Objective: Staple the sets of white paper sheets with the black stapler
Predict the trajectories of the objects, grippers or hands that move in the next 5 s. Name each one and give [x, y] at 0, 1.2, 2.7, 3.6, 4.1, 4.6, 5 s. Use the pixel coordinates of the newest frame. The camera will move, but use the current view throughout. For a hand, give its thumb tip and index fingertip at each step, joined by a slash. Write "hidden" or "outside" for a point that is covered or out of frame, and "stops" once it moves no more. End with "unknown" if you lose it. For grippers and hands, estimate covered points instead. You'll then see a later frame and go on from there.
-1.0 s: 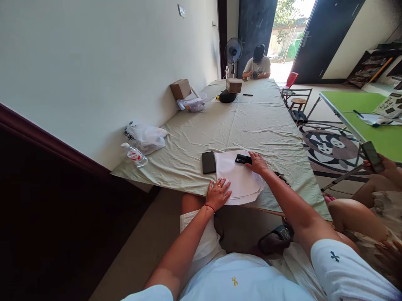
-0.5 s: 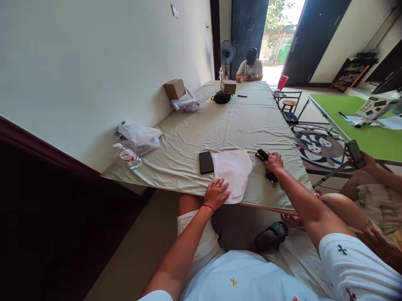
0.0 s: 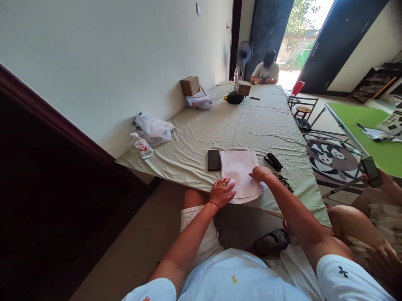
stack of white paper sheets: [241, 175] [243, 177] [250, 185] [248, 186] stops
left hand: [234, 191]/[234, 183] [228, 177]/[223, 170] [229, 172]/[231, 176] stops
right hand: [249, 172]/[251, 168] [260, 178]/[260, 177] [269, 188]/[270, 190] [266, 188]/[267, 190] stops

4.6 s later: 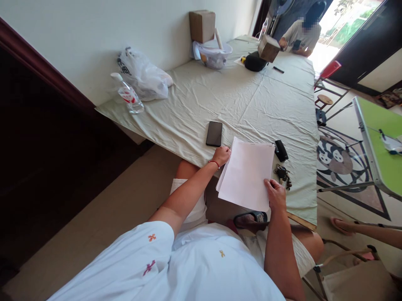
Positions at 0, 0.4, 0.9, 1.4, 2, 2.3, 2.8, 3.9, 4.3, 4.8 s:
right hand: [264, 180]/[262, 181] [264, 179]/[262, 181] [264, 179]/[263, 180] [263, 179]/[262, 180] [267, 176]/[265, 177] [271, 177]/[269, 178] [267, 177]/[265, 177] [264, 177]/[261, 178] [263, 177]/[263, 178] [266, 175]/[265, 176]

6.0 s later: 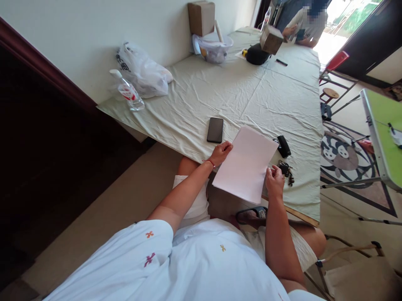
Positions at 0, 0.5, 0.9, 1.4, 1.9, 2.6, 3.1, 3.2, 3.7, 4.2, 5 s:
stack of white paper sheets: [246, 165] [246, 163] [249, 164] [249, 158] [248, 162] [247, 156] stops
left hand: [234, 146]/[230, 151] [236, 143]/[230, 149] [243, 141]/[242, 142] [246, 135]/[246, 139] [242, 134]/[242, 139] [241, 134]/[239, 137] [245, 126]/[240, 135] [246, 126]/[240, 135] [249, 125]/[242, 133] [247, 129]/[243, 134] [243, 128]/[240, 134]
right hand: [268, 169]/[270, 165] [271, 159]/[269, 156] [269, 155]/[267, 154] [253, 129]/[250, 127] [248, 131]/[244, 132] [253, 131]/[250, 133] [254, 132]/[251, 132] stops

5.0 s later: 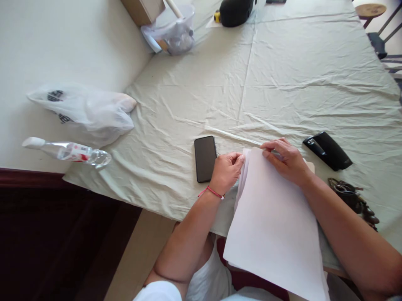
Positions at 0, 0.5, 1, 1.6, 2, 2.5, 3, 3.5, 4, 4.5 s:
stack of white paper sheets: [277, 220] [278, 219] [278, 219] [281, 221] [282, 220] [275, 219] [275, 218] [276, 217] [282, 213] [285, 219]
left hand: [247, 155]/[246, 165] [249, 155]/[249, 165] [250, 155]/[250, 165] [252, 156]/[252, 165] [252, 156]/[254, 163] [251, 156]/[251, 164] [251, 156]/[248, 167] [250, 156]/[244, 169] stops
right hand: [265, 153]/[260, 152] [267, 155]/[265, 155] [264, 158]/[265, 159] [264, 162]/[263, 157] [263, 165]/[263, 158] [269, 155]/[268, 158] [270, 152]/[268, 156] [269, 152]/[265, 155] [271, 148]/[266, 148] [270, 152]/[263, 154]

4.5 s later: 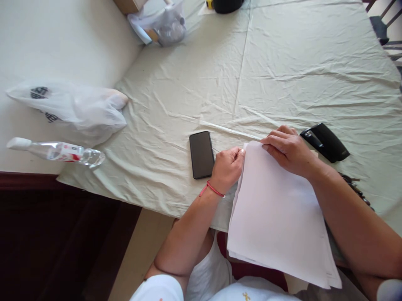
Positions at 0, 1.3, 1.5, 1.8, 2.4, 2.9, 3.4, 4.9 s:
stack of white paper sheets: [281, 213] [281, 215] [280, 214] [281, 217] [279, 212] [266, 200] [266, 153] [278, 167]
left hand: [245, 150]/[240, 164] [244, 151]/[240, 166] [246, 151]/[239, 165] [245, 150]/[239, 165] [250, 152]/[246, 163] [243, 145]/[238, 149] [238, 138]/[241, 140] [255, 156]/[246, 157]
right hand: [265, 145]/[259, 148] [266, 145]/[262, 149] [264, 145]/[261, 149] [262, 146]/[261, 150] [258, 146]/[257, 147] [267, 141]/[267, 147] [285, 145]/[308, 119] [305, 162]/[304, 165]

